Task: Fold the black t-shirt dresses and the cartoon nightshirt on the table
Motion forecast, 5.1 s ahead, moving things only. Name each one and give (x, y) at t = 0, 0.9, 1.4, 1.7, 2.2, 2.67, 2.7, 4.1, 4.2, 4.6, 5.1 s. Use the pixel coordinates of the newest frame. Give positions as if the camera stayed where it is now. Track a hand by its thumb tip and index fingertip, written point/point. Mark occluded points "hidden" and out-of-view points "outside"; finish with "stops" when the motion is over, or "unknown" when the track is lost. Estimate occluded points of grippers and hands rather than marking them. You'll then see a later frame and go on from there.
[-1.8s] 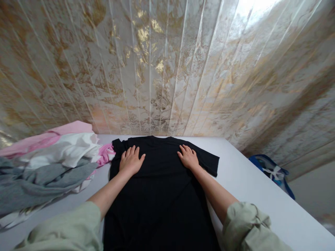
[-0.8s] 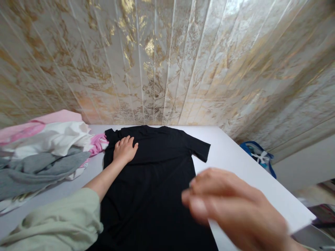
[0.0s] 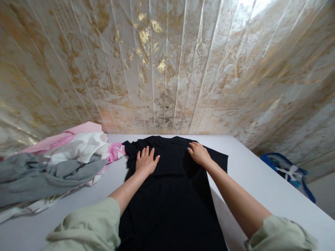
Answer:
black t-shirt dress: (169, 187) (163, 185) (166, 181) (162, 179) (165, 180) (167, 190) (167, 190) (162, 190) (162, 190) (163, 189) (162, 186)
left hand: (159, 156)/(153, 149) (119, 147)/(122, 141) (154, 143)/(151, 139) (154, 143)/(150, 138) unknown
right hand: (190, 148)/(191, 145) (180, 151)/(182, 144) (179, 148)/(182, 143) (166, 144)/(167, 139) (174, 156)/(176, 148) (184, 157)/(185, 150) (184, 157)/(185, 150) outside outside outside outside

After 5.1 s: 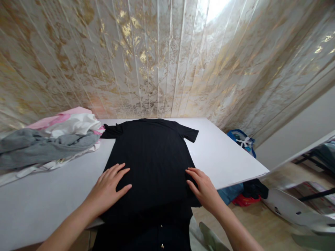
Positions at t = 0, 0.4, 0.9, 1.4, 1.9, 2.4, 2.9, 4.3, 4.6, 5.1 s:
black t-shirt dress: (151, 159) (151, 161) (151, 161) (151, 161) (151, 161) (151, 161) (151, 161) (152, 157) (152, 156) (151, 152)
left hand: (128, 185)/(128, 171) (116, 200)/(119, 196) (132, 171)/(131, 160) (142, 143)/(141, 138) (145, 134)/(143, 129) (137, 129)/(135, 126) (141, 126)/(138, 122) stops
right hand: (191, 180)/(186, 173) (174, 170)/(171, 164) (176, 163)/(180, 153) (151, 146)/(153, 138) (151, 136)/(151, 131) (162, 126)/(163, 123) (151, 125)/(152, 121) (191, 130)/(193, 131) (189, 126)/(190, 127) (171, 130)/(170, 128)

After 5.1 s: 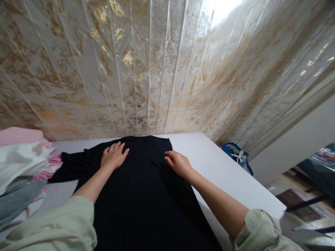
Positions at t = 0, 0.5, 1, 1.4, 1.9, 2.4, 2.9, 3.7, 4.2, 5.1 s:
black t-shirt dress: (139, 191) (139, 192) (141, 193) (141, 193) (141, 197) stops
left hand: (127, 149)/(123, 144) (127, 149)/(123, 144) (127, 149)/(124, 144) (128, 150)/(124, 145) (95, 157)/(95, 153) (78, 157)/(73, 156) (76, 145)/(75, 145) (114, 151)/(110, 152) (103, 145)/(101, 146) (85, 179)/(92, 170)
right hand: (167, 157)/(165, 153) (165, 166)/(165, 156) (162, 159)/(167, 149) (155, 158)/(162, 149) (161, 155)/(166, 147) stops

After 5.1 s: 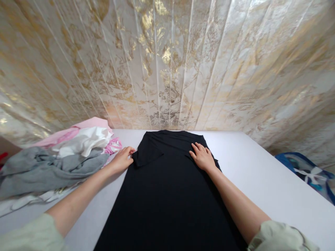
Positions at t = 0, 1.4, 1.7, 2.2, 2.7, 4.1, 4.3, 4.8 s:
black t-shirt dress: (170, 184) (170, 183) (169, 184) (165, 181) (165, 184) (166, 184) (166, 182) (166, 178)
left hand: (130, 158)/(135, 152) (150, 143)/(147, 137) (143, 137)/(141, 139) (137, 136)/(136, 137) (148, 148)/(146, 141) (125, 159)/(128, 157) (125, 159)/(129, 157) (122, 160)/(126, 157)
right hand: (191, 151)/(193, 144) (191, 149)/(193, 142) (205, 144)/(208, 144) (195, 140)/(196, 140) (191, 146)/(193, 139) (146, 142)/(145, 138) (141, 138)/(140, 136) (141, 139)/(141, 134)

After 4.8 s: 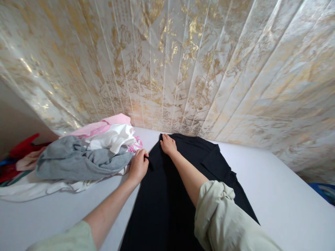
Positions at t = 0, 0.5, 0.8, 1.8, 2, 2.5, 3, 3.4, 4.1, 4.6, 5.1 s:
black t-shirt dress: (185, 187) (185, 187) (184, 190) (186, 194) (187, 193) (188, 190) (189, 187) (186, 188) (188, 190) stops
left hand: (144, 160)/(148, 158) (144, 159)/(149, 160) (143, 156)/(148, 159) (161, 144)/(156, 146) (158, 142)/(156, 144) (160, 137)/(155, 140) (156, 133)/(154, 131) (168, 148)/(163, 141) (168, 156)/(168, 155) (170, 159)/(171, 154) (160, 144)/(159, 145)
right hand: (161, 141)/(161, 135) (157, 153)/(159, 144) (158, 155)/(160, 145) (168, 175)/(165, 163) (169, 174)/(167, 161) (168, 173)/(168, 161) (169, 172)/(169, 160) (170, 171)/(170, 160) (177, 168)/(175, 158) (174, 168)/(172, 157) (175, 169)/(173, 157)

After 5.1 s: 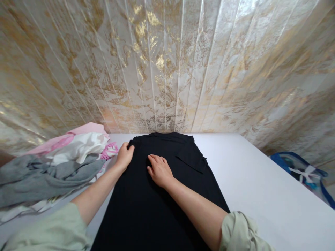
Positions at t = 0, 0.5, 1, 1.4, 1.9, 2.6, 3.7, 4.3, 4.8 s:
left hand: (133, 147)/(134, 148) (115, 141)/(114, 143) (127, 145)/(126, 144) (136, 150)/(136, 150) (139, 144)/(140, 139) (158, 146)/(157, 140) (179, 153)/(178, 154) (177, 154)/(180, 153) (173, 150)/(177, 147)
right hand: (149, 168)/(147, 157) (136, 150)/(135, 144) (135, 145)/(136, 141) (141, 141)/(138, 137) (138, 158)/(140, 149) (181, 162)/(180, 153) (187, 156)/(189, 148) (186, 142)/(190, 137) (184, 159)/(186, 150)

